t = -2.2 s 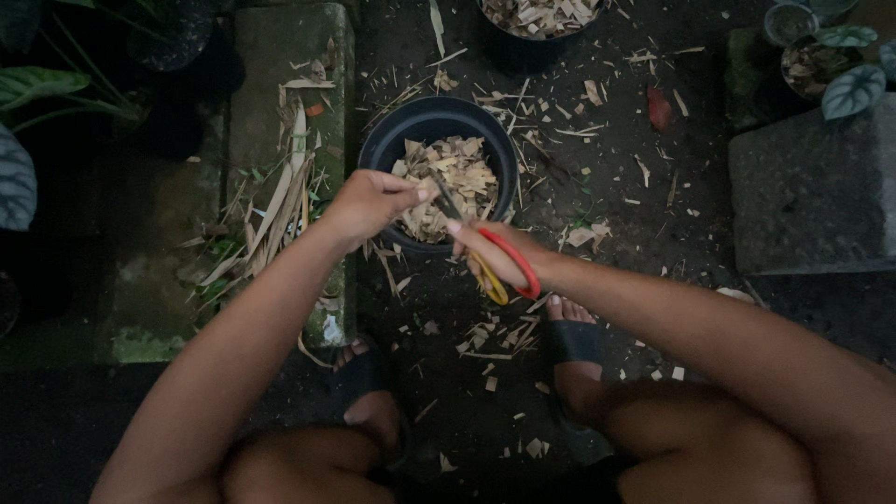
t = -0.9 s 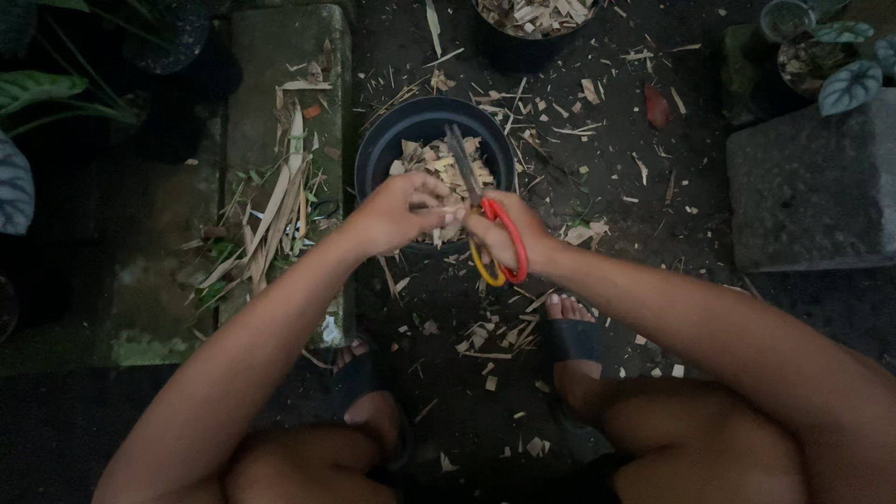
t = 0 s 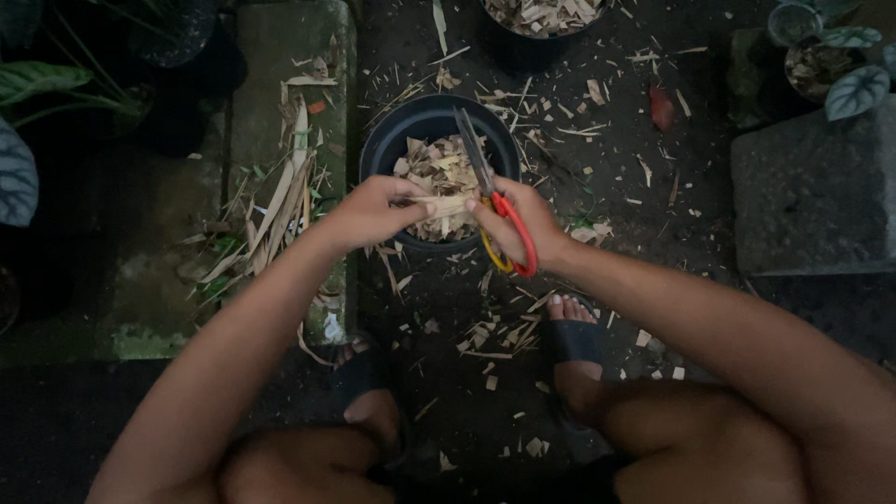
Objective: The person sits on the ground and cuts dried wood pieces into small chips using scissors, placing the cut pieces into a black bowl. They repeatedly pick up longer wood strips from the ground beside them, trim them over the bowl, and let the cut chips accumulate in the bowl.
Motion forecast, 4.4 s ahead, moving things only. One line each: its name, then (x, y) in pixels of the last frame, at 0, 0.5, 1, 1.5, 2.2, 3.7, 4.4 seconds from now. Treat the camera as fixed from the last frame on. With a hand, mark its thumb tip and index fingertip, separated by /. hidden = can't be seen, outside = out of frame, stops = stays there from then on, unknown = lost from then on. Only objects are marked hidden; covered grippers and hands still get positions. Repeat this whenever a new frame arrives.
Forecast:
scissors with red and yellow handles: (493, 204) (497, 204) (482, 232) (486, 231) (484, 233) (485, 234) (492, 232)
short pale dried strip: (444, 204) (445, 193) (427, 169) (435, 183) stops
left hand: (434, 211)/(437, 197) (422, 201)/(425, 197) (412, 176)/(413, 176) (425, 191)/(425, 194) (422, 188)/(425, 191) (429, 186)/(430, 175) (419, 189)/(423, 179)
right hand: (469, 206)/(470, 209) (475, 194)/(479, 212) (461, 214)/(458, 241) (466, 208)/(470, 243) (462, 213)/(458, 243) (460, 214)/(470, 248) (472, 206)/(480, 246)

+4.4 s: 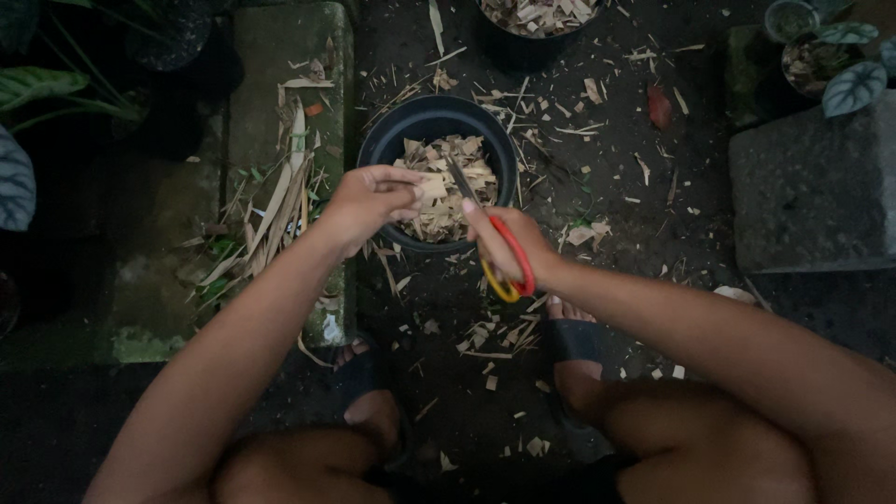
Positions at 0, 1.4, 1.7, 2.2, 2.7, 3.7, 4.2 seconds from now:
scissors with red and yellow handles: (490, 232) (482, 236) (481, 236) (489, 235) (515, 194) (522, 212) (508, 208)
black bowl of wood chips: (437, 172) (437, 172) (437, 172) (437, 172) (440, 172) (469, 184) (486, 194)
left hand: (417, 190)/(421, 179) (420, 181)/(415, 167) (418, 179)/(408, 166) (422, 180)/(412, 166) (396, 184)/(389, 181) (403, 202)/(397, 183) (418, 208)/(409, 176)
right hand: (470, 206)/(478, 246) (458, 221)/(472, 255) (455, 222)/(459, 248) (466, 214)/(473, 248) (490, 195)/(508, 202) (510, 244)/(520, 199) (493, 227)/(493, 198)

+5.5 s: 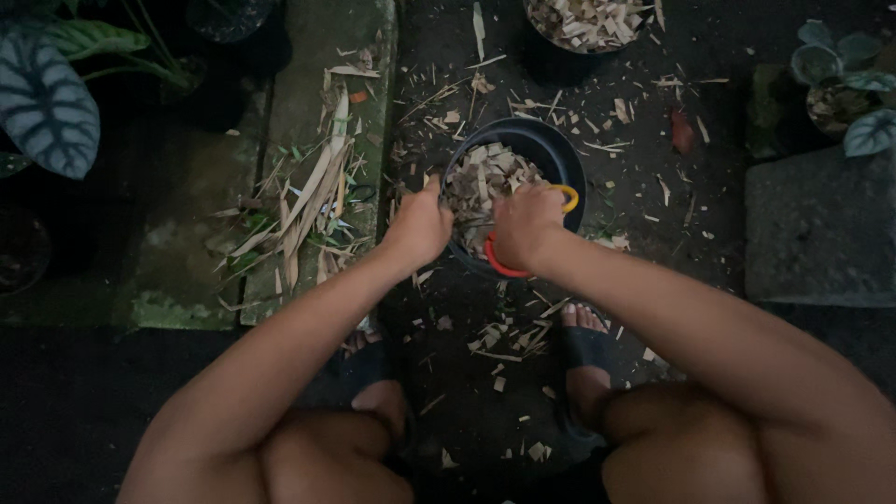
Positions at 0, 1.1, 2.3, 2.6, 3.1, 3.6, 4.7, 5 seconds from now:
scissors with red and yellow handles: (524, 225) (527, 222) (549, 202) (531, 202) (548, 195) (556, 218) (546, 226) (536, 235)
left hand: (443, 208)/(435, 176) (442, 213)/(433, 186) (444, 224)/(426, 186) (449, 225)/(438, 187) (436, 218)/(429, 185) (429, 222)/(418, 189) stops
right hand: (493, 245)/(510, 213) (500, 238)/(516, 203) (516, 218)/(550, 180) (520, 205)/(530, 190) (537, 201)/(548, 176) (546, 231)/(559, 197) (541, 246)/(547, 216) (525, 241)/(528, 236)

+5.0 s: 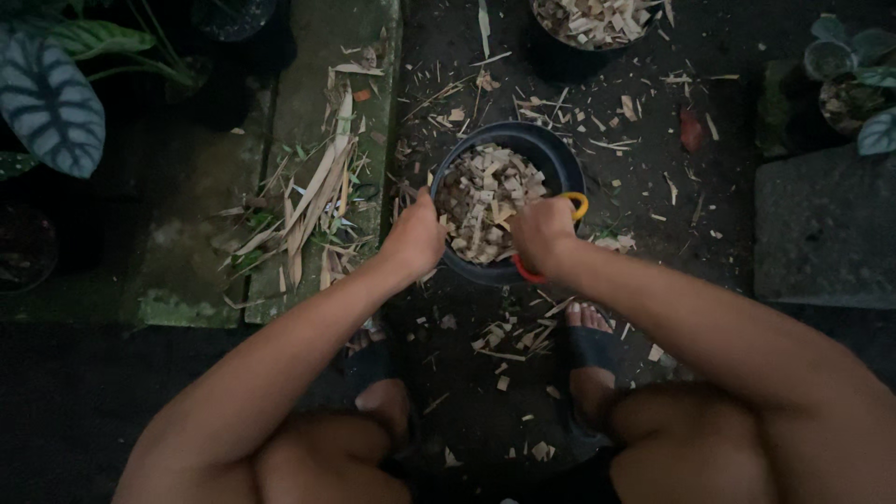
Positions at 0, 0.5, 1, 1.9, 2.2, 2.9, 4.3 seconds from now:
scissors with red and yellow handles: (540, 234) (551, 236) (545, 212) (556, 211) (542, 221) (544, 232) (542, 178)
black bowl of wood chips: (507, 200) (505, 198) (507, 200) (502, 196) (506, 198) (509, 198) (474, 183)
left hand: (436, 225)/(421, 192) (434, 224)/(421, 191) (439, 229)/(423, 192) (436, 224)/(418, 191) (442, 227)/(420, 191) (439, 228)/(422, 188) (389, 180)/(384, 215)
right hand: (530, 240)/(533, 235) (549, 249)/(550, 239) (540, 229)/(551, 195) (553, 228)/(560, 216) (534, 236)/(541, 213) (532, 233)/(535, 233) (531, 201)/(553, 171)

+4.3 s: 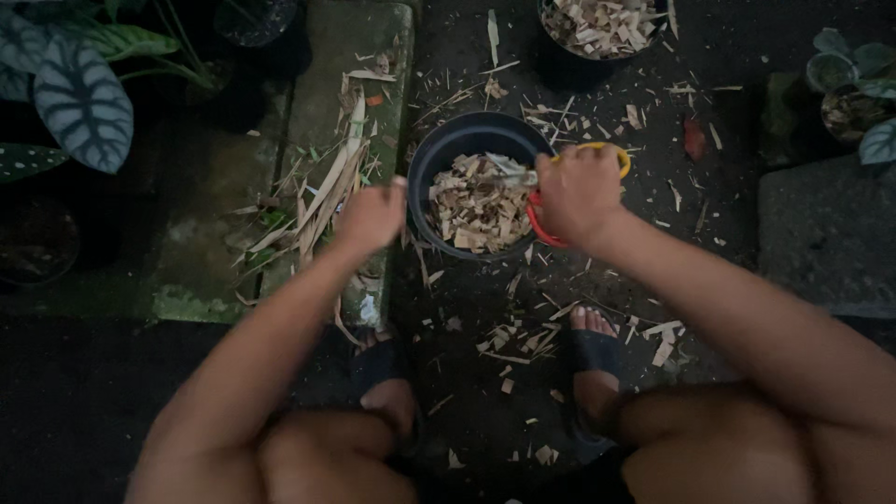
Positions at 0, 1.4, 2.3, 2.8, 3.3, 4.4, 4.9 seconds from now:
scissors with red and yellow handles: (549, 183) (564, 172) (562, 180) (570, 182) (574, 191) (591, 227) (541, 220)
long tan dried strip: hidden (331, 198) (310, 183) (283, 134) (257, 150) (463, 174) (484, 176)
left hand: (399, 183)/(392, 218) (331, 196)/(325, 198) (308, 192)/(309, 191) (270, 161)/(271, 156) (254, 189)/(241, 179) (446, 197)/(445, 195) (470, 192)/(469, 189)
right hand: (537, 205)/(559, 176) (549, 185)/(566, 163) (553, 197)/(565, 167) (563, 197)/(569, 165) (566, 209)/(572, 174) (577, 199)/(565, 240) (513, 196)/(506, 225)

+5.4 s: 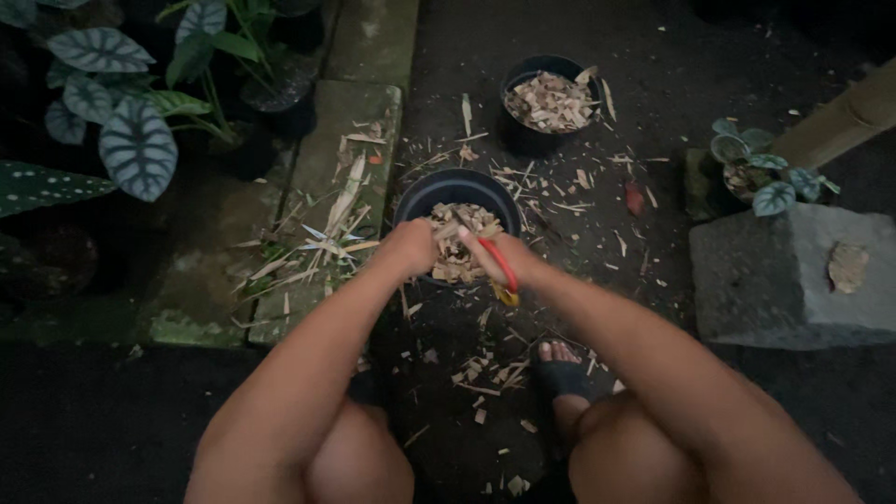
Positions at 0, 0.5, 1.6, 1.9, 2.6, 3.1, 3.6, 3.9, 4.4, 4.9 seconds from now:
scissors with red and yellow handles: (489, 252) (504, 253) (493, 266) (505, 249) (517, 238) (522, 235) (515, 238) (510, 251) (503, 264) (493, 267)
long tan dried strip: (447, 231) (451, 227) (454, 238) (469, 250) (476, 250) (479, 245) (464, 240) (435, 211) (448, 236) (448, 242)
left hand: (435, 244)/(429, 240) (437, 234)/(436, 236) (448, 244)/(444, 252) (459, 252)/(455, 261) (453, 253)/(453, 250) (455, 252)/(452, 257) (430, 250)/(436, 247) (412, 231)/(416, 228) (425, 248)/(429, 247) (427, 251)/(432, 249)
right hand: (453, 226)/(473, 266) (487, 221)/(479, 267) (470, 247)/(483, 283) (476, 243)/(486, 264) (491, 240)/(496, 247) (498, 235)/(503, 238) (494, 224)/(496, 247) (494, 226)/(486, 264) (484, 237)/(486, 276) (477, 242)/(479, 284)

